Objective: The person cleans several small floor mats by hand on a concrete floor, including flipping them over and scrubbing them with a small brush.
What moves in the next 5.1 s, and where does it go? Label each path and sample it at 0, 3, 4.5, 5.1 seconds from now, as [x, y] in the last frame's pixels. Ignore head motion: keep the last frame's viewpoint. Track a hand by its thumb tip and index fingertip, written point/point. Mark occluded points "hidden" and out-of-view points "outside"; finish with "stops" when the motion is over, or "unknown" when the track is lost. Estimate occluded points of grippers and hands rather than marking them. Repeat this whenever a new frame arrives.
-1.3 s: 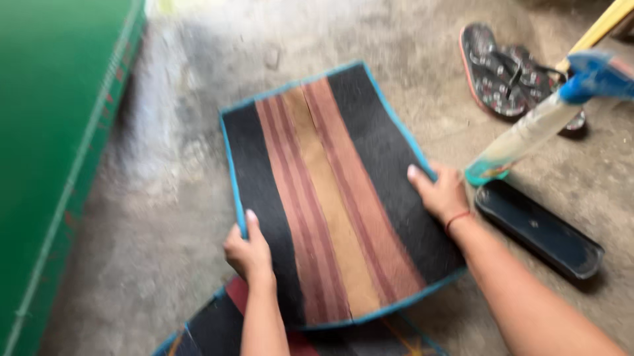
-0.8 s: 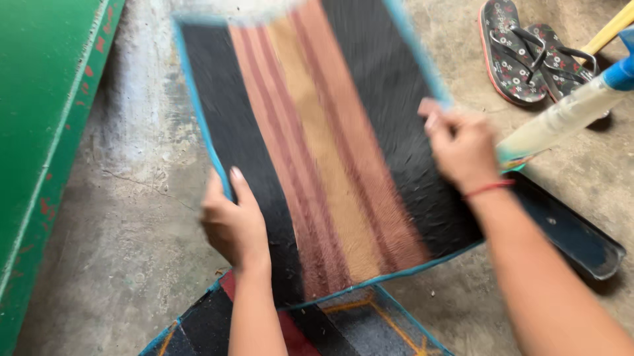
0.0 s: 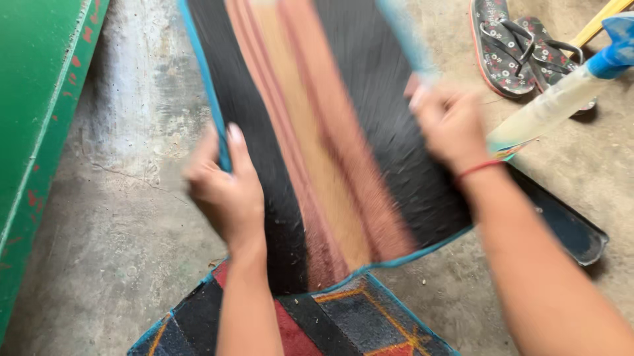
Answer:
reversible striped mat with blue trim (pink and tan on one side, red and grey on the other): [312, 133] [333, 109] [339, 95] [346, 155]
left hand: [231, 129]/[211, 127] [175, 135]/[180, 147] [164, 108]/[152, 105] [254, 117]/[242, 106]
right hand: [417, 93]/[410, 99] [524, 25]/[531, 27] unknown

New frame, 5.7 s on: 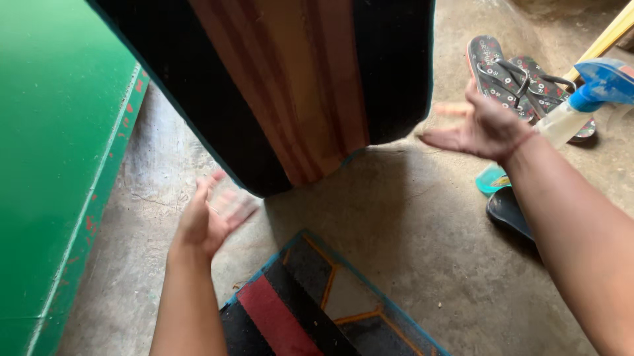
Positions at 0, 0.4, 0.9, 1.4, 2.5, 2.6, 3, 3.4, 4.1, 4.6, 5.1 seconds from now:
reversible striped mat with blue trim (pink and tan on one side, red and grey on the other): [292, 64] [285, 73] [285, 103] [286, 102] [340, 89] [320, 130] [319, 178] [325, 171] [341, 198] [336, 171] [337, 155]
left hand: [204, 177]/[221, 171] [189, 189]/[240, 192] [239, 189]/[238, 196] [280, 192]/[265, 204] [225, 124]/[217, 124] [237, 160]/[211, 155] [257, 219]/[240, 219] [265, 149]/[254, 136] [261, 198]/[253, 188] [246, 190]/[248, 193] [195, 121]/[184, 109]
right hand: [463, 84]/[453, 92] [489, 95]/[436, 126] [456, 100]/[433, 115] [379, 142]/[374, 145] [425, 0]/outside [413, 56]/outside [389, 166]/[409, 154] [383, 127]/[372, 111] [422, 158]/[412, 144] [435, 143]/[432, 144] [471, 55]/[462, 51]

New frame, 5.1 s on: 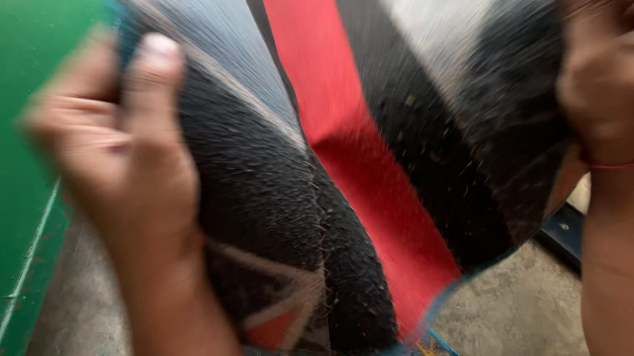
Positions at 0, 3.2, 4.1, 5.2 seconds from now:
reversible striped mat with blue trim (pink and tan on one side, red and grey on the other): [342, 129] [371, 108] [355, 154] [364, 177]
left hand: [163, 74]/[149, 57] [169, 79]/[165, 94] [245, 182]/[241, 193] [252, 177]/[245, 166]

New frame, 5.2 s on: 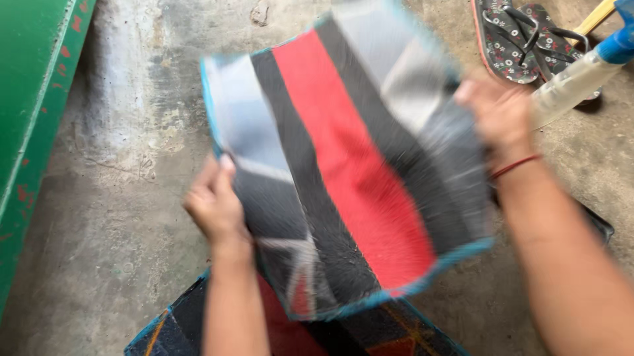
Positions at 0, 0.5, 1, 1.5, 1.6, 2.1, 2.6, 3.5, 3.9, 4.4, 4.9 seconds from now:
reversible striped mat with blue trim (pink and tan on one side, red and grey on the other): [345, 158] [331, 177] [357, 124] [339, 162] [350, 143] [344, 186] [380, 83] [339, 131] [355, 144] [341, 174] [345, 176]
left hand: [226, 161]/[219, 151] [245, 200]/[240, 195] [223, 92]/[206, 65] [235, 166]/[223, 152] [207, 121]/[193, 104] [255, 205]/[249, 193] [182, 113]/[177, 95] [236, 170]/[239, 179] [206, 145]/[203, 135] [252, 203]/[248, 198] [272, 201]/[249, 203]
right hand: [462, 94]/[464, 83] [431, 152]/[427, 144] [493, 27]/[490, 5] [444, 105]/[442, 107] [474, 51]/[473, 36] [445, 156]/[443, 150] [490, 62]/[479, 64] [435, 124]/[434, 125] [481, 77]/[482, 74] [440, 155]/[442, 148] [426, 169]/[448, 149]

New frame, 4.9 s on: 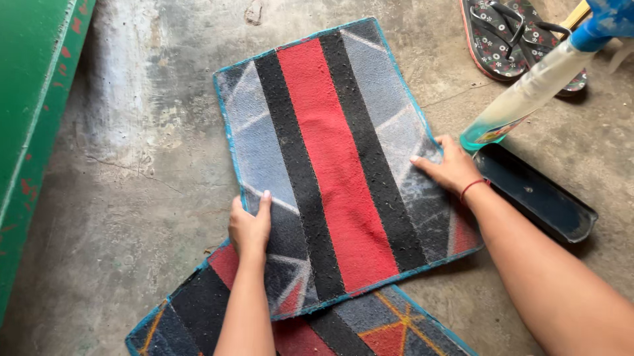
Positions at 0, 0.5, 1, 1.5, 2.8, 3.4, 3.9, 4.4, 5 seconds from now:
reversible striped mat with blue trim (pink and tan on one side, red and grey on the other): [337, 168] [337, 167] [348, 150] [342, 126] [289, 304] outside [309, 324] [294, 283] [283, 288]
left hand: [266, 193]/[243, 195] [264, 182]/[246, 174] [247, 108]/[238, 98] [236, 102]/[228, 93] outside outside outside outside/[200, 341] outside
right hand: [415, 160]/[436, 141] [420, 140]/[431, 121] [426, 90]/[435, 73] [430, 64]/[441, 40] [391, 229]/[380, 208] [384, 263]/[372, 241] [390, 238]/[380, 222] [395, 235]/[384, 225] [476, 197]/[461, 183]

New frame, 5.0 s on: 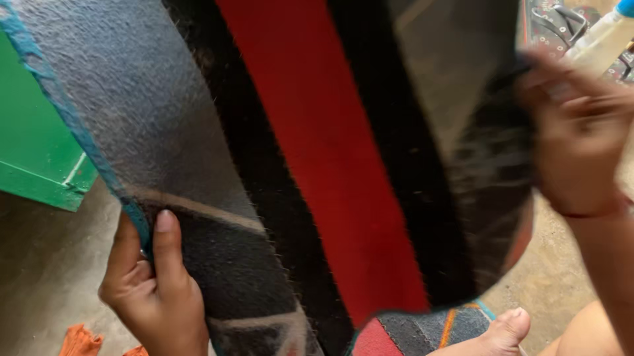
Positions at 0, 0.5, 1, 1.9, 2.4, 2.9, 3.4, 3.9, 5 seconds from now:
reversible striped mat with blue trim (pink and tan on one side, red and grey on the other): [322, 138] [343, 225] [335, 224] [342, 223] [336, 217] [398, 178] [342, 175] [336, 35] [325, 177]
left hand: [179, 230]/[167, 210] [232, 229]/[222, 208] [247, 242]/[240, 228] [234, 227]/[226, 213] [250, 254]/[239, 245] [247, 234]/[237, 217] [247, 260]/[211, 249] stops
right hand: [518, 97]/[505, 81] [444, 143]/[436, 127] [422, 187]/[419, 175] [438, 158]/[438, 151] [431, 186]/[430, 179] [411, 150]/[406, 138] [331, 217]/[326, 211] [399, 69]/[391, 57] [364, 248]/[340, 231]

